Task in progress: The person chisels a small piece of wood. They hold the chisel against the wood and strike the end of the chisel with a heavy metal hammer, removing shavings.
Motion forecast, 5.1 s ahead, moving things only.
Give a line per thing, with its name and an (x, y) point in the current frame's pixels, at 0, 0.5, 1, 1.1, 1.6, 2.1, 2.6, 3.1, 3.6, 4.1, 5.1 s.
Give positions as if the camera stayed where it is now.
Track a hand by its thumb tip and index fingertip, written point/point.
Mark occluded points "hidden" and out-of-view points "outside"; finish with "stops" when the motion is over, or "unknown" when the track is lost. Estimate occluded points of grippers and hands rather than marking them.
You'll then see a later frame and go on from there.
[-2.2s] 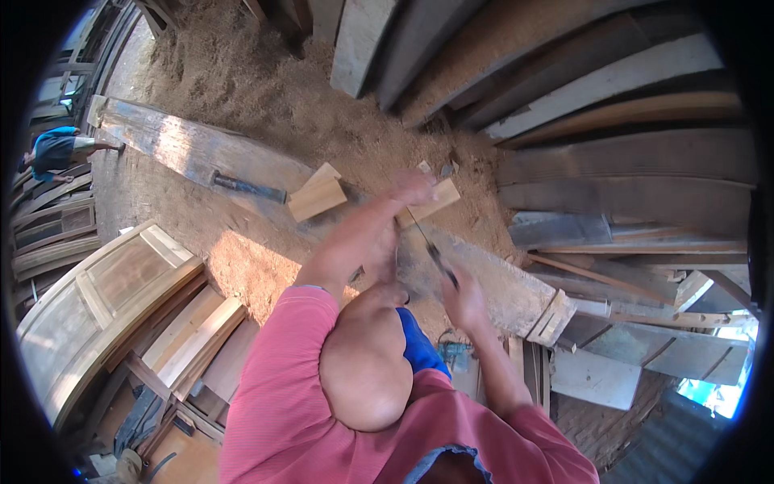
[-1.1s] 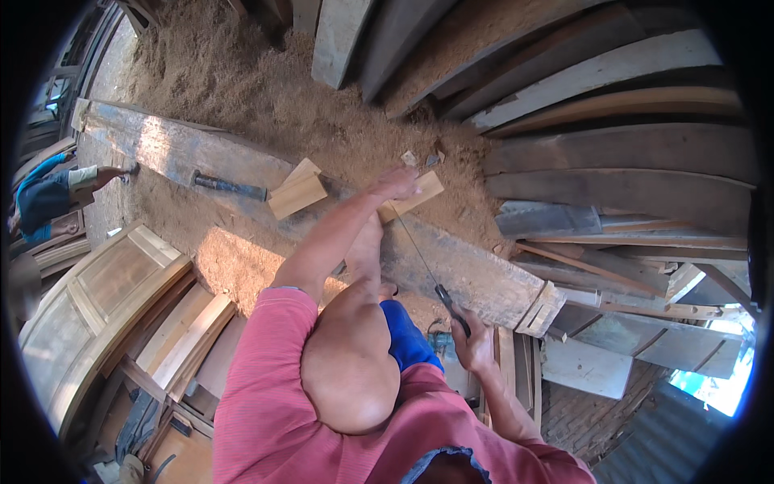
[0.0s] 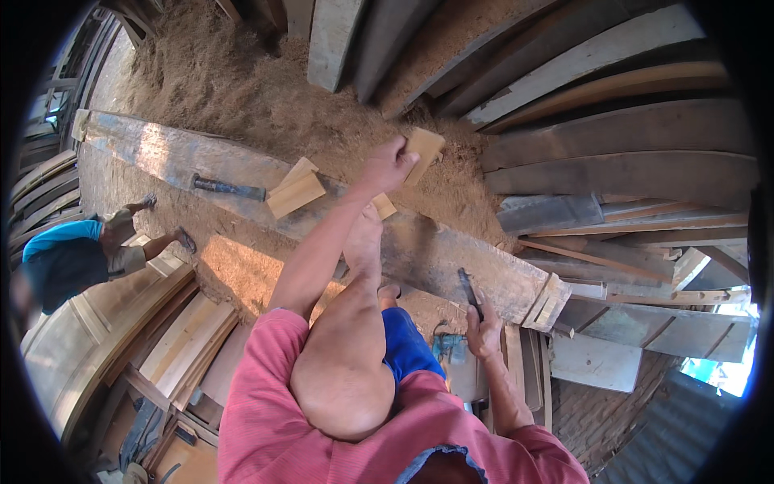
hand saw with black handle: (466, 286) (483, 268) (478, 274) stops
small rectangular wood block: (420, 155) (360, 189) (320, 223) (315, 229) (317, 254) (306, 275) (298, 291) (292, 305) (354, 240) (350, 210) (350, 210)
small wood offcut: (383, 206) (383, 206) (376, 206) (397, 205) (336, 143) hidden hidden hidden hidden hidden hidden
left hand: (418, 160)/(408, 157) (358, 184)/(363, 176) (316, 218)/(319, 205) (310, 224)/(313, 212) (316, 250)/(318, 242) (336, 288)/(337, 279) (314, 266)/(302, 266) (293, 307)/(292, 304) (353, 247)/(347, 232) (410, 301)/(404, 280) (355, 277)/(341, 244)
right hand: (471, 310)/(478, 291) (442, 322)/(451, 307) (393, 216)/(390, 186) (404, 220)/(415, 193) (351, 164)/(374, 114) (429, 242)/(433, 224) (411, 270)/(411, 234) (423, 277)/(427, 233) (425, 265)/(432, 229) (433, 260)/(436, 224) (423, 273)/(429, 236)

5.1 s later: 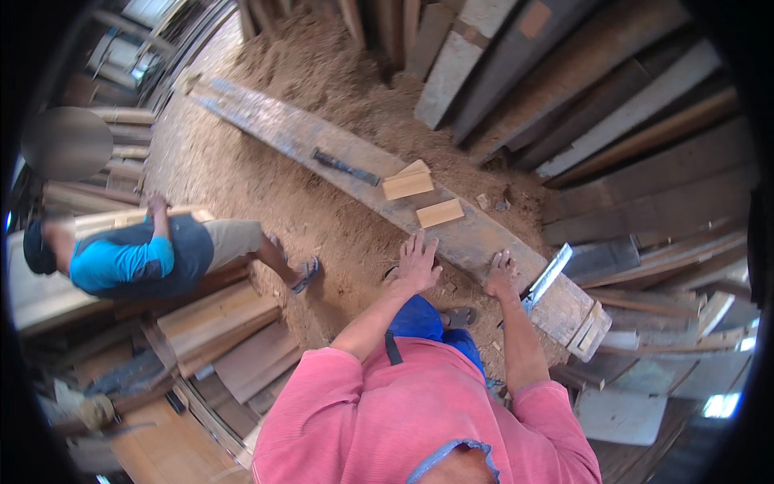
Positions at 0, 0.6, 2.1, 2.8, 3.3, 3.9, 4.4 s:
heavy axe-shaped metal hammer: (352, 352) (352, 352) (352, 352) (352, 350) (389, 347) (385, 330) (389, 312)
left hand: (438, 270)/(434, 238) (442, 232)/(453, 213) (443, 193)/(455, 179) (442, 202)/(457, 187) (442, 218)/(457, 206) (412, 235)/(427, 208) (331, 175)/(341, 166)
right hand: (492, 283)/(501, 253) (454, 293)/(472, 287) (350, 361)/(344, 364) (362, 350)/(359, 353) (392, 337)/(390, 340) (396, 315)/(393, 319) (401, 295)/(398, 297)

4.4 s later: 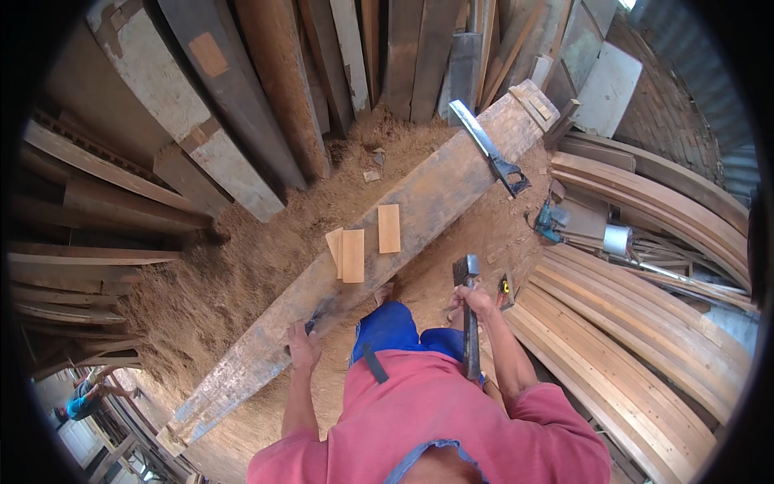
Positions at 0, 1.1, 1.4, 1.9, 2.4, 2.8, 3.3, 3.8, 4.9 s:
stack of small wood blocks: (348, 254) (352, 238) (376, 211) (444, 196) stops
chisel with worn round handle: (305, 330) (451, 342) (452, 357) (445, 369) (421, 376) (386, 417) (381, 429) (392, 410) (381, 392)
heavy axe-shaped metal hammer: (472, 305) (463, 345) (462, 357) (453, 370) (420, 370) (389, 410) (384, 419) (399, 399) (385, 385)
left hand: (314, 333)/(307, 320) (366, 255)/(335, 226) (391, 222)/(358, 192) (388, 205)/(368, 174) (326, 302)/(329, 271) (329, 339)/(328, 334) (326, 366)/(325, 363) (323, 372)/(320, 368) (337, 232)/(339, 213)
right hand: (456, 289)/(457, 291) (449, 330)/(450, 329) (449, 345)/(450, 346) (444, 355)/(445, 355) (415, 374)/(418, 375) (383, 412)/(387, 413) (373, 423)/(376, 423) (389, 405)/(392, 405) (379, 388)/(380, 390)

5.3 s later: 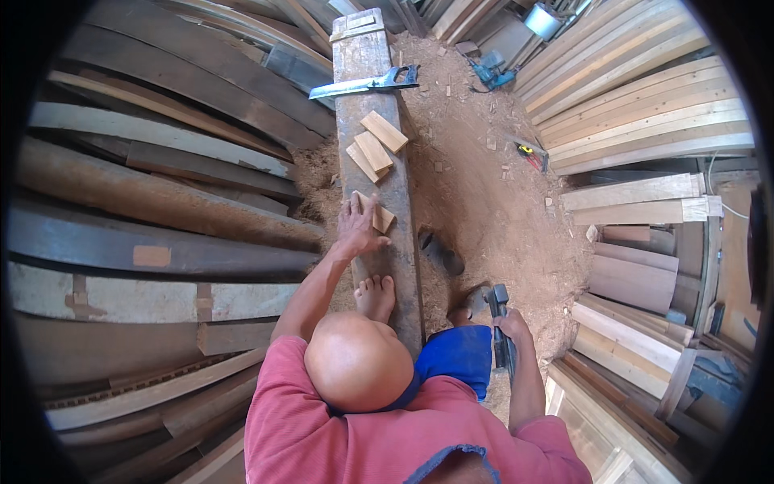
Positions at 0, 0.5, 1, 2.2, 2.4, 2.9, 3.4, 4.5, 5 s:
small rectangular wood block: (376, 214) (375, 209) (359, 237) (389, 258) (389, 258) (384, 236) (382, 245) (343, 329) (343, 329)
chisel with worn round handle: (497, 333) (456, 311) (455, 327) (460, 311) (457, 311) (454, 311) (455, 310) (383, 246) (381, 226)
heavy axe-shaped metal hammer: (505, 324) (472, 311) (471, 328) (474, 309) (471, 310) (466, 313) (467, 310) (454, 300) (483, 373)
left hand: (385, 241)/(373, 196) (383, 230)/(386, 209) (372, 230)/(384, 223) (378, 245)/(375, 233) (362, 234)/(361, 218) (384, 258)/(374, 238) (376, 250)/(370, 228) (412, 260)/(405, 251) (400, 229)/(392, 224)
right hand: (493, 321)/(495, 320) (458, 292)/(461, 290) (459, 309)/(460, 309) (464, 285)/(464, 288) (465, 282)/(460, 287) (461, 285)/(457, 288) (464, 284)/(458, 289) (450, 278)/(445, 282) (445, 367)/(460, 346)

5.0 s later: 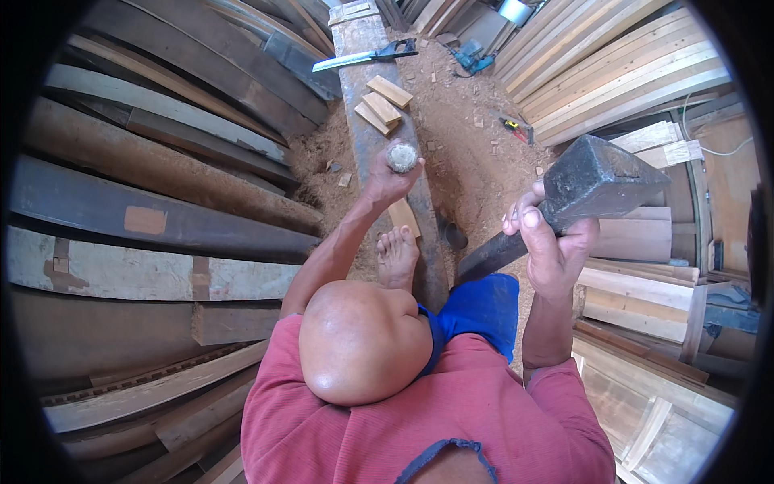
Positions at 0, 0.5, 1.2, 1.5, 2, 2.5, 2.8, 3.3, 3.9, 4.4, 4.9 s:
chisel with worn round handle: (402, 161) (389, 168) (389, 191) (385, 193) (369, 170) (388, 185) (378, 190) (383, 185) (368, 171) (373, 184) (376, 211)
heavy axe-shaped metal hammer: (568, 203) (618, 219) (431, 185) (479, 118) (532, 159) (596, 171) (621, 157) (438, 155) (500, 156) (604, 161) (422, 181)
left hand: (421, 161)/(413, 158) (411, 170)/(404, 168) (413, 188)/(407, 181) (409, 198)/(402, 186) (396, 159)/(383, 164) (412, 179)/(401, 179) (402, 183)/(391, 182) (412, 186)/(399, 183) (392, 164)/(381, 168) (397, 178)/(387, 177) (399, 202)/(394, 192)
right hand: (529, 212)/(536, 186) (577, 195)/(584, 174) (434, 192)/(441, 186) (451, 145)/(457, 138) (485, 173)/(483, 171) (553, 165)/(552, 150) (540, 148)/(530, 139) (430, 181)/(431, 167) (461, 181)/(460, 168) (567, 139)/(561, 134) (423, 192)/(424, 183)

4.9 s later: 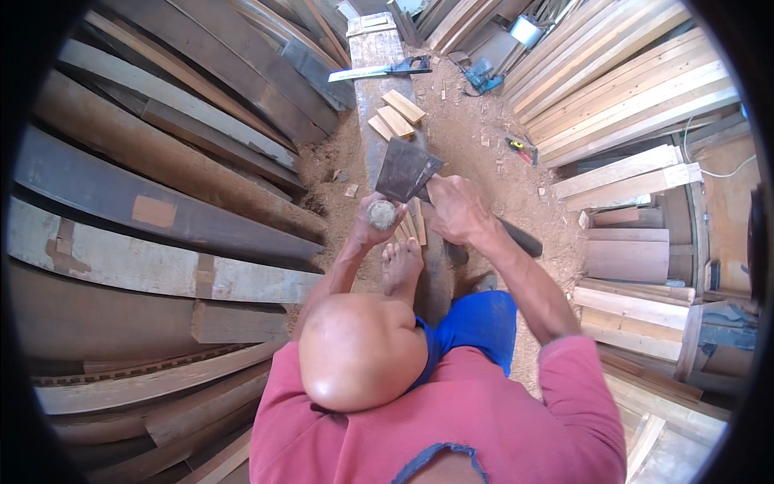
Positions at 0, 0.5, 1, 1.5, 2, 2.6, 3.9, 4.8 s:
chisel with worn round handle: (382, 215) (365, 176) (375, 192) (373, 205) (372, 209) (386, 197) (385, 210) (412, 200)
heavy axe-shaped metal hammer: (433, 188) (472, 172) (520, 171) (625, 168) (412, 179) (454, 178) (429, 168) (429, 168)
left hand: (406, 208)/(401, 198) (390, 164)/(378, 170) (399, 187)/(388, 187) (397, 199)/(388, 195) (396, 199)/(388, 198) (414, 202)/(401, 200) (407, 211)/(405, 195) (385, 217)/(371, 210)
right hand: (432, 199)/(432, 191) (446, 198)/(444, 186) (476, 197)/(477, 186) (645, 139)/(625, 129) (410, 202)/(413, 189) (442, 193)/(451, 196) (394, 188)/(393, 191) (406, 225)/(425, 213)

